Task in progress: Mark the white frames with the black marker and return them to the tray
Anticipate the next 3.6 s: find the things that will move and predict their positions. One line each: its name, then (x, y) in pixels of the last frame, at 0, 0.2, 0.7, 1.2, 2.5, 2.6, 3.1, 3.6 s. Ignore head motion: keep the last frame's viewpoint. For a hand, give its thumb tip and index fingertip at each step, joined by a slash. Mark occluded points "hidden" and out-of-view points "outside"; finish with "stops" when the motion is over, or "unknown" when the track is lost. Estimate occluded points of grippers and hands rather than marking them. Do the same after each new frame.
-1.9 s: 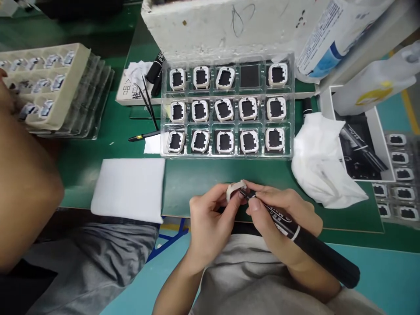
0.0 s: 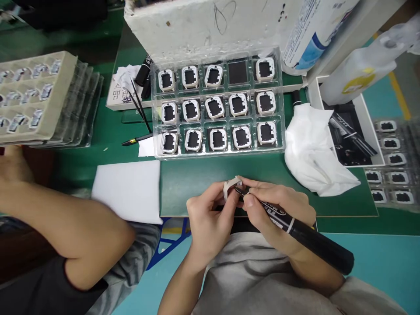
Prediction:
white plastic frame: (233, 188) (232, 188) (231, 187) (234, 188) (227, 186) (226, 186) (222, 190) (216, 175)
black marker: (294, 227) (299, 228) (297, 228) (297, 227) (314, 229) (315, 229) (315, 227) (319, 229)
left hand: (236, 188)/(239, 191) (240, 188)/(241, 193) (244, 187)/(241, 193) (241, 190)/(242, 192) (240, 183)/(238, 189) (239, 184)/(237, 189) (233, 189)/(231, 192) (230, 169)/(222, 167)
right hand: (245, 195)/(244, 200) (249, 194)/(248, 201) (248, 195)/(246, 196) (247, 194)/(244, 193) (252, 197)/(253, 208) (258, 194)/(257, 206) (260, 193)/(260, 196) (271, 194)/(271, 194)

